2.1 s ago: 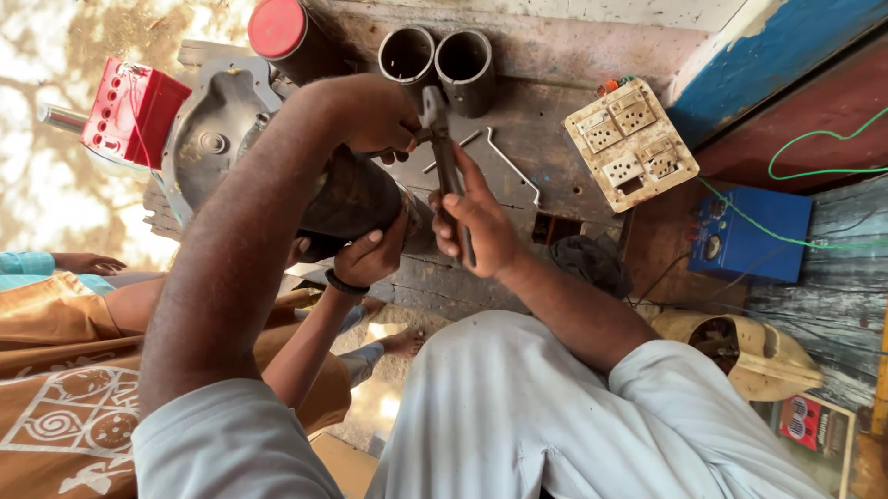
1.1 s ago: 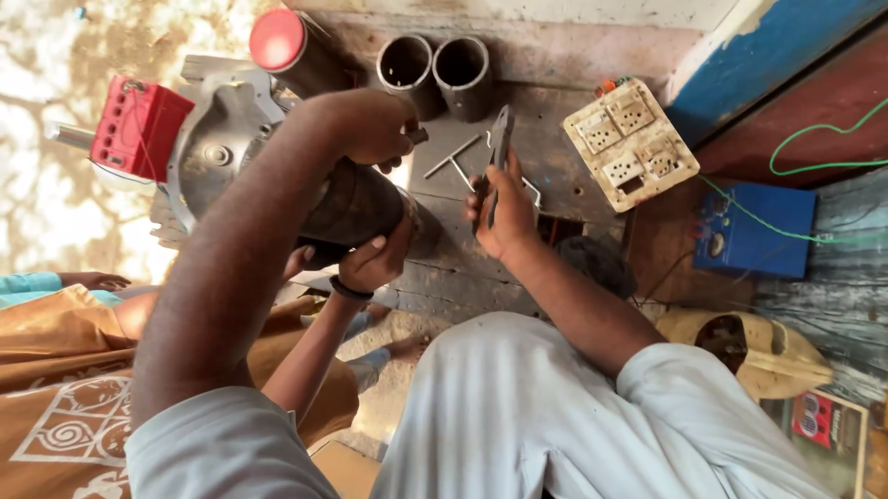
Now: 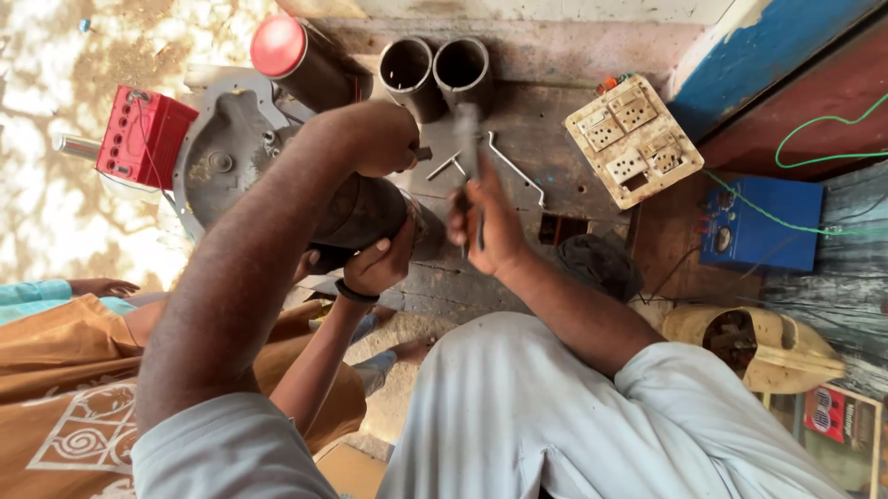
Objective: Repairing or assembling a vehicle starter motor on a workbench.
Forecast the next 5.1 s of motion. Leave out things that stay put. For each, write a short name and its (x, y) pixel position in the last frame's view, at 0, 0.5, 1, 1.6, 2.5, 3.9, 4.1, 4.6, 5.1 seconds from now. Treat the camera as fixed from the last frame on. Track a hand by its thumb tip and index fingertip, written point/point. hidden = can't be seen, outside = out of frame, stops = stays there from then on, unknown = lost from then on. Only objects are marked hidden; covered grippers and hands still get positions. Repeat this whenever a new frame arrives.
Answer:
dark metal pliers: (472, 169) (502, 177) (454, 172) (487, 181) (476, 262) stops
flat steel chisel: (422, 154) (426, 152) (427, 145) (427, 135) hidden hidden hidden hidden hidden
black starter motor: (361, 209) (361, 209) (361, 209) (361, 209) (361, 209) (337, 222) (333, 224) (321, 227) (309, 230)
left hand: (409, 168)/(397, 163) (414, 166)/(394, 162) (415, 162)/(397, 156) (420, 149)/(427, 137) (294, 261)/(223, 173) (324, 287)/(269, 184) stops
right hand: (465, 192)/(461, 151) (493, 178)/(497, 154) (480, 185)/(472, 171) (485, 208)/(496, 166) (391, 254)/(397, 123) (363, 271)/(330, 137) stops

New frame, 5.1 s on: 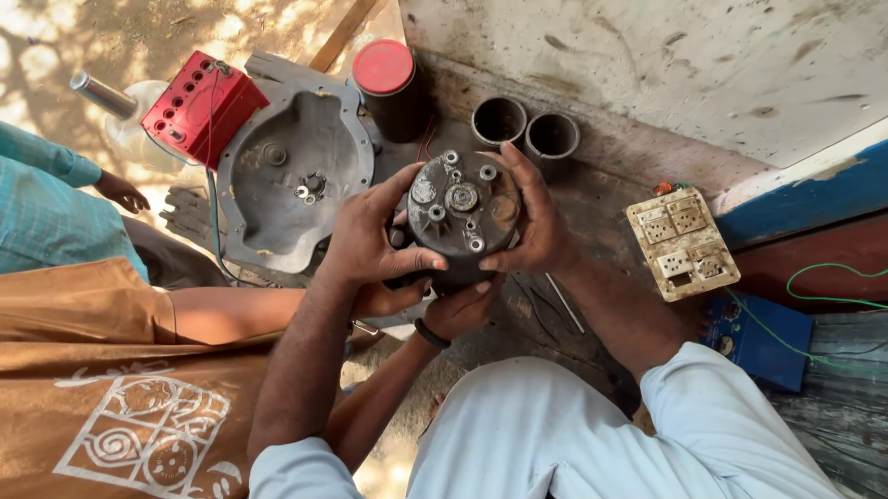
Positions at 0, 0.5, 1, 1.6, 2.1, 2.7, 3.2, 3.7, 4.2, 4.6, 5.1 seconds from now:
flat steel chisel: hidden hidden hidden hidden hidden hidden (491, 254) (498, 220) (506, 222) (512, 222) (516, 202)
black starter motor: (462, 219) (461, 221) (464, 219) (465, 219) (462, 220) (471, 205) (471, 205) (455, 183) (459, 189) (461, 181) (460, 176)
left hand: (442, 276)/(418, 167) (443, 274)/(420, 164) (442, 275)/(414, 167) (450, 275)/(427, 171) (442, 275)/(419, 170) (465, 298)/(431, 254) (490, 293)/(481, 222) (453, 222)/(372, 83) (464, 226)/(410, 102) (469, 220)/(411, 105) (475, 214)/(420, 101)
right hand: (485, 271)/(506, 148) (485, 269)/(506, 149) (493, 269)/(515, 143) (491, 264)/(507, 144) (483, 266)/(502, 141) (525, 291)/(518, 266) (517, 274)/(518, 263) (509, 234)/(519, 226) (498, 233)/(512, 219) (499, 225)/(505, 214) (503, 217)/(518, 210)

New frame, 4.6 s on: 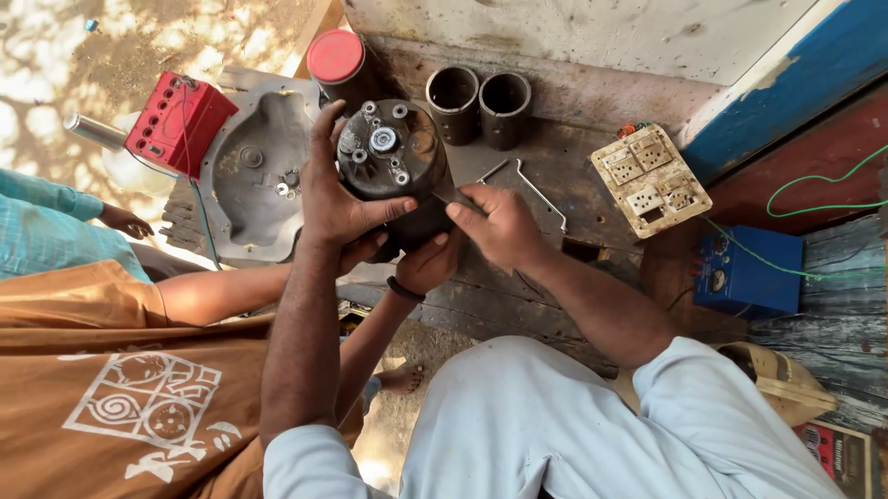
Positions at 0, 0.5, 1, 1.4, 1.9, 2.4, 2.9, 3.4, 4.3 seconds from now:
dark metal pliers: (524, 280) (524, 280) (524, 280) (524, 280) (524, 280) (524, 280) (524, 280) (524, 280) (516, 252)
flat steel chisel: (465, 201) (465, 180) (468, 188) (466, 182) (459, 183) (457, 183) (453, 187) (468, 193) (463, 198)
left hand: (415, 206)/(335, 104) (419, 200)/(342, 98) (426, 195)/(353, 101) (426, 190)/(348, 94) (426, 190)/(343, 87) (428, 188)/(345, 85) (424, 178)/(332, 77) (455, 224)/(465, 216) (469, 204)/(482, 200)
right hand: (451, 207)/(458, 194) (454, 197)/(470, 188) (454, 203)/(464, 191) (455, 188)/(479, 192) (448, 198)/(452, 184) (439, 194)/(457, 181) (445, 196)/(458, 173) (476, 222)/(468, 168) (527, 285)/(531, 243)

